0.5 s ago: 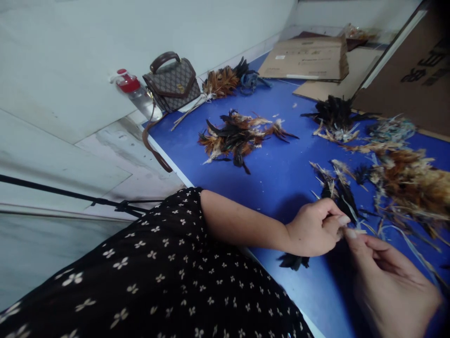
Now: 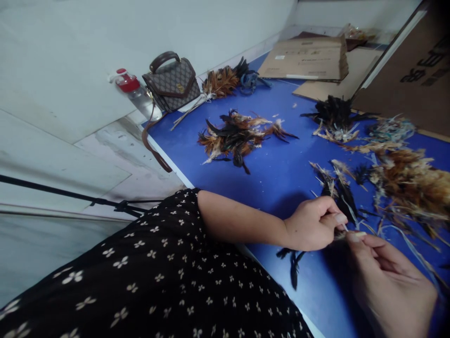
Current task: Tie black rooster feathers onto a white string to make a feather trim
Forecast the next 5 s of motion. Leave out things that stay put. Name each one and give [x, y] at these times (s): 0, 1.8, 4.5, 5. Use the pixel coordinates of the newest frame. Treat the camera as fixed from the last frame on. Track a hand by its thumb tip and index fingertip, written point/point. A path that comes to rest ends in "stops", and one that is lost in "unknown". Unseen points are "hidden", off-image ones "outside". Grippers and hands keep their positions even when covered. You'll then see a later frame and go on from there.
small bunch of black feathers: [299, 256] [315, 258] [325, 275] [327, 276]
white string: [359, 229] [371, 229] [370, 228] [366, 220]
left hand: [349, 220]/[340, 224] [368, 247]/[354, 243] [367, 243]/[353, 234] [366, 250]/[351, 235]
right hand: [346, 235]/[354, 236] [354, 245]/[351, 237] unknown

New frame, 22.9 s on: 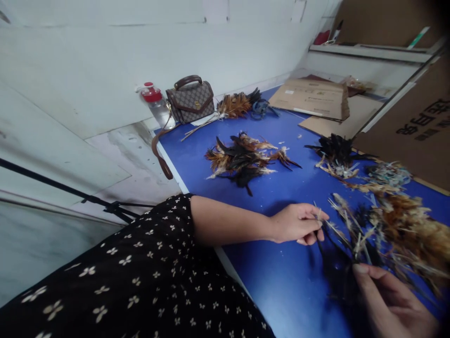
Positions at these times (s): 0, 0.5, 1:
black feathers with pale quills: [345, 263] [317, 261] [321, 253]
left hand: [323, 225]/[329, 222] [333, 222]/[328, 228] [306, 192]/[304, 194]

